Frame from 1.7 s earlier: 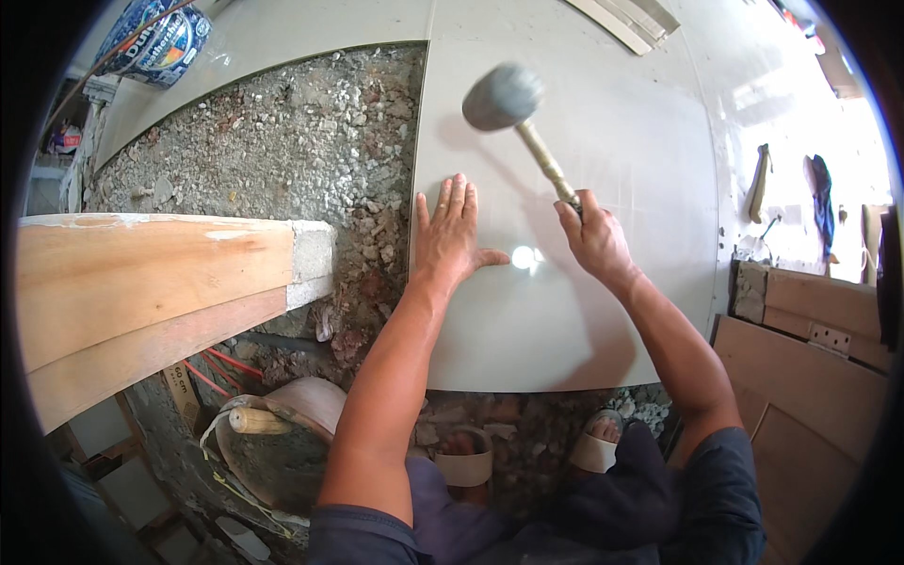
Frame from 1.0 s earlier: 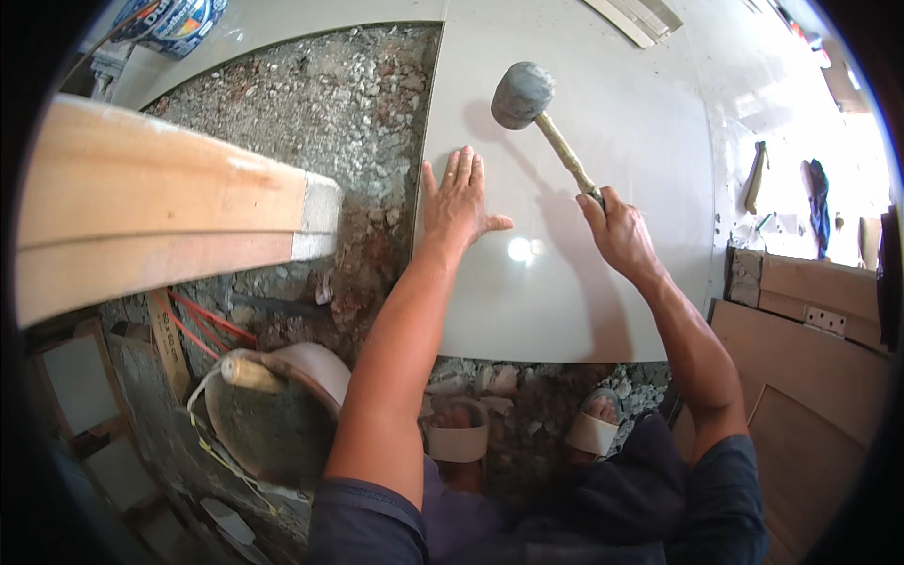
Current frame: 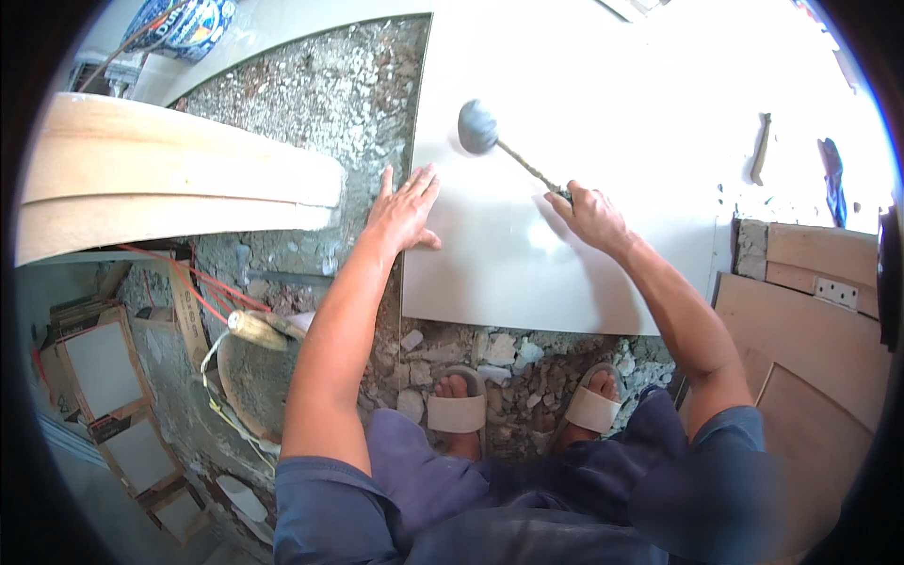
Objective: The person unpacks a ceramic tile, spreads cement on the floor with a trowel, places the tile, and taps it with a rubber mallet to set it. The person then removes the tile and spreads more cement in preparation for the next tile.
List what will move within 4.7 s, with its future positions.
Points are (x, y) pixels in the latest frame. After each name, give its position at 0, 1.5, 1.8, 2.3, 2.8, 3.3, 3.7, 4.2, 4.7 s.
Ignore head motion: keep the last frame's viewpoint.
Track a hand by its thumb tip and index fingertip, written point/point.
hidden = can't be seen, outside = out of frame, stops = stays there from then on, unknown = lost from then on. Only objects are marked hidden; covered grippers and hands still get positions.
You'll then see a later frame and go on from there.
rubber mallet with wooden handle: (503, 145) (532, 113) (583, 175) (544, 394) (542, 402) stops
left hand: (434, 248)/(433, 181) (432, 249)/(436, 175) (426, 243)/(431, 179) (408, 247)/(394, 245) (404, 284)/(381, 302) (415, 312)/(397, 329) (441, 338)/(429, 346) (407, 304)/(399, 307) (379, 283)/(377, 292)
right hand: (566, 193)/(569, 185) (568, 180)/(588, 195) (614, 242)/(630, 252) (591, 414)/(592, 406) (590, 415)/(591, 409) (617, 397)/(623, 395) (629, 393)/(635, 396) (595, 420)/(602, 407) (668, 369)/(674, 366)

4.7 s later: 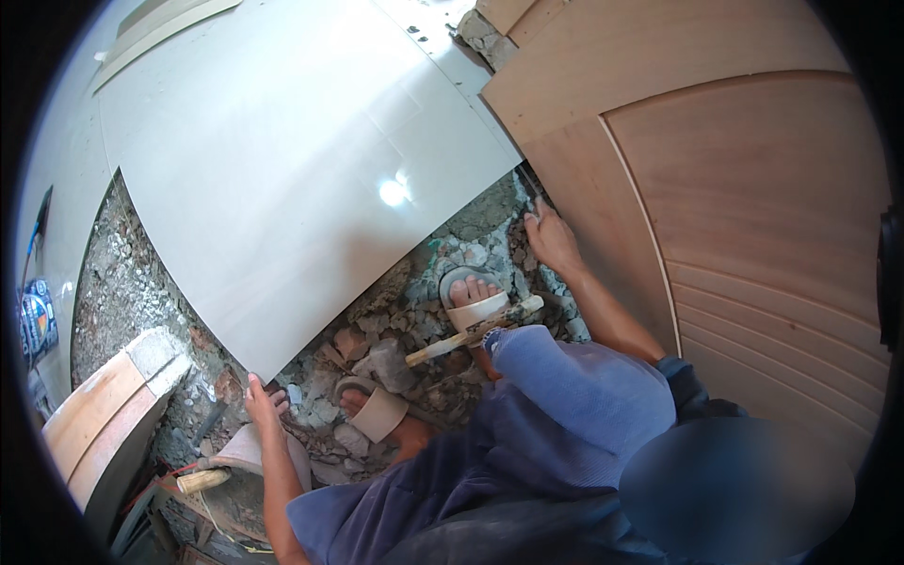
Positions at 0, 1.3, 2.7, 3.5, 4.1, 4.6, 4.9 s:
large square ceramic tile: (304, 169) (294, 164) (273, 181) (275, 172) (278, 165) (226, 153) (143, 167)
left hand: (249, 374)/(261, 378) (247, 349)/(263, 367) (223, 378)/(241, 399) (190, 373)/(219, 376) (222, 379)/(253, 368) (233, 367)/(247, 357) (213, 424)/(211, 390)
right hand: (527, 218)/(538, 208) (506, 182)/(522, 158) (462, 84)/(487, 69) (470, 53)/(478, 75) outside unknown

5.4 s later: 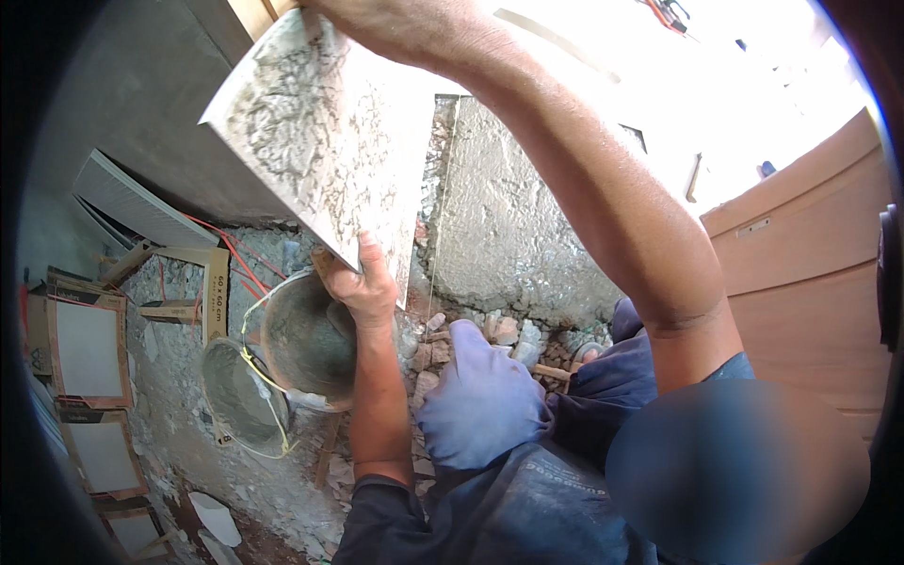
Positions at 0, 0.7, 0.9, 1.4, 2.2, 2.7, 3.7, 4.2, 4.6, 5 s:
rubber mallet with wooden handle: (545, 370) (545, 370) (545, 370) (545, 370) (546, 360) (507, 311) (418, 355) hidden hidden hidden
large square ceramic tile: (332, 141) (262, 195) (301, 140) (300, 156) (281, 161) (327, 187) stops
steel trowel with wooden handle: hidden hidden hidden hidden hidden hidden (338, 330) (329, 348) (382, 386) (385, 356)
large brownish cement bucket: (314, 339) (314, 339) (314, 339) (314, 339) (314, 339) (314, 339) (314, 339) (311, 357) (336, 390) (342, 384)
left hand: (363, 233)/(360, 222) (319, 244)/(315, 242) (306, 245)/(294, 248) (272, 254)/(261, 261) (274, 298)/(248, 294) (286, 489)/(273, 487) (315, 443)/(316, 438) (282, 390)/(289, 391) (314, 427)/(306, 422) (328, 421)/(317, 418)
right hand: outside/(331, 1) (196, 58)/(238, 60) (267, 123)/(291, 104) (581, 365)/(578, 361) (567, 376)/(563, 369) (534, 309)/(531, 302) (325, 324)/(321, 315) (353, 341)/(338, 327) (408, 377)/(391, 368) (402, 345)/(389, 332)

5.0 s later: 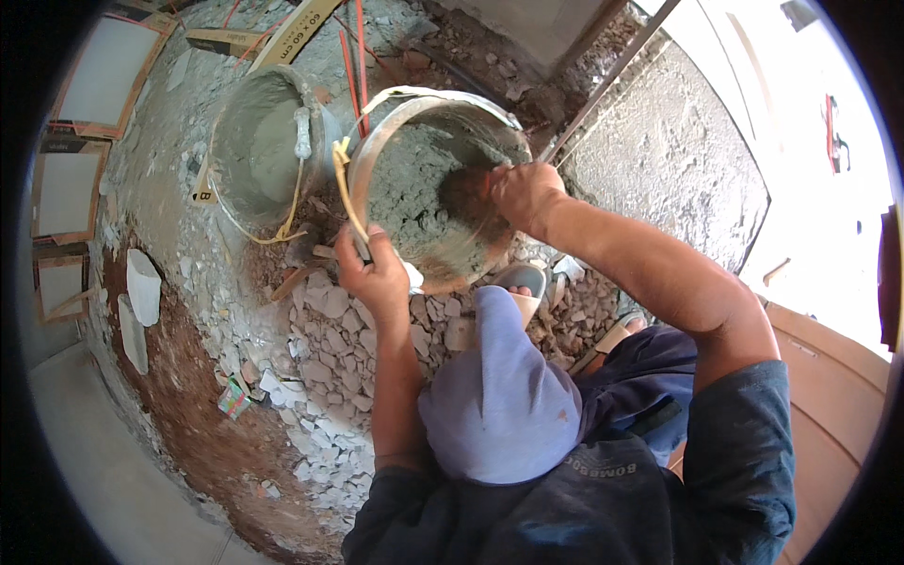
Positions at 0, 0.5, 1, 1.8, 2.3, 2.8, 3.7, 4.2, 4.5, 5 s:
steel trowel with wooden handle: (477, 194) (447, 246) (660, 291) (709, 290) (714, 307) (705, 313) (563, 210) (479, 212) (463, 211) (512, 262)
large brownish cement bucket: (436, 191) (441, 190) (403, 178) (380, 182) (384, 183) (380, 184) (454, 177) (472, 186) (470, 192) (436, 199)
left hand: (370, 228)/(355, 217) (329, 232)/(320, 231) (277, 204)/(279, 201) (266, 210)/(269, 209) (276, 208)/(271, 210) (276, 209)/(264, 212) (324, 172)/(322, 202) (384, 175)/(375, 204) (377, 197)/(367, 213) (306, 198)/(304, 218)
right hand: (512, 195)/(502, 173) (466, 292)/(473, 265) (665, 360)/(663, 331) (706, 311)/(706, 324) (713, 322)/(697, 337) (701, 332)/(684, 345) (604, 260)/(609, 251) (516, 237)/(510, 225) (491, 241)/(485, 232) (544, 299)/(537, 292)

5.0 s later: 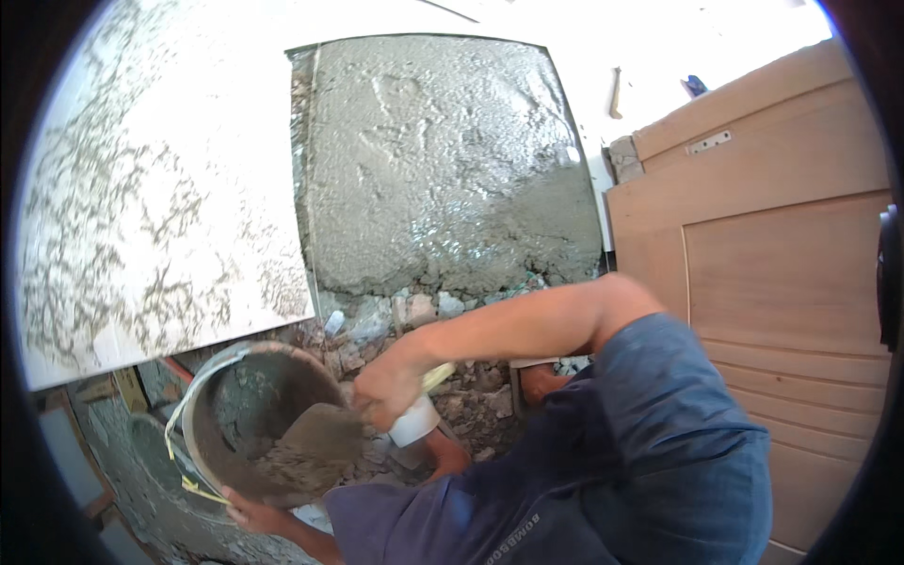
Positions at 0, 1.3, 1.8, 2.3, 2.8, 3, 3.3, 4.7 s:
steel trowel with wooden handle: (339, 428) (547, 94) (559, 88) (563, 111) (495, 101) (525, 95) (489, 102) (259, 365)
large brownish cement bucket: (268, 424) (271, 423) (271, 423) (271, 423) (271, 423) (271, 423) (271, 423) (250, 415)
left hand: (220, 490)/(237, 492) (402, 417)/(395, 423) (402, 422)/(399, 427) (402, 421)/(399, 425) (406, 419)/(403, 423) (409, 418)/(406, 424) (408, 417)/(404, 422) (203, 467)/(224, 474)
right hand: (386, 429)/(387, 417) (562, 116)/(564, 123) (572, 96)/(581, 115) (573, 122)/(573, 144) (516, 126)/(514, 128) (530, 107)/(530, 122) (511, 113)/(518, 128) (306, 372)/(301, 357)

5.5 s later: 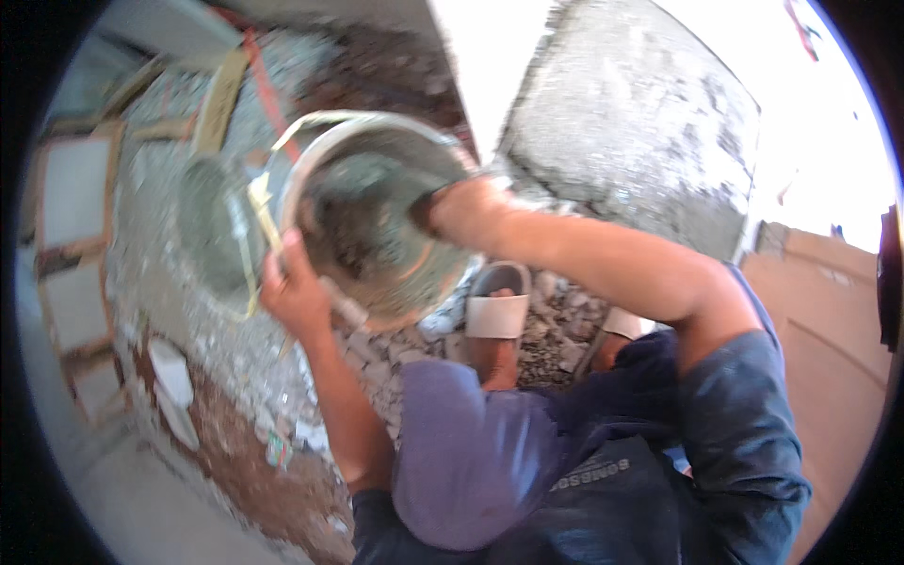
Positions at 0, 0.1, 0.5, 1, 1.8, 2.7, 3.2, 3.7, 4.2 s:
steel trowel with wooden handle: (421, 212) (419, 238) (427, 273) (676, 132) (682, 67) (650, 116) (659, 152) (489, 191) (409, 232)
large brownish cement bucket: (381, 219) (384, 219) (391, 221) (373, 232) (347, 282) (349, 283) (349, 264) (372, 217) (370, 220)
left hand: (288, 235)/(285, 241) (286, 237)/(289, 244) (272, 244)/(269, 250) (249, 259)/(253, 262) (215, 305)/(213, 304) (215, 296)/(212, 297) (217, 282)/(216, 280) (260, 236)/(271, 248) (287, 213)/(289, 214)
right hand: (461, 241)/(453, 230) (445, 266)/(441, 258) (479, 300)/(472, 286) (693, 179)/(694, 178) (690, 77)/(693, 98) (684, 130)/(688, 156) (687, 179)/(695, 194) (569, 229)/(575, 218) (459, 237)/(441, 208)

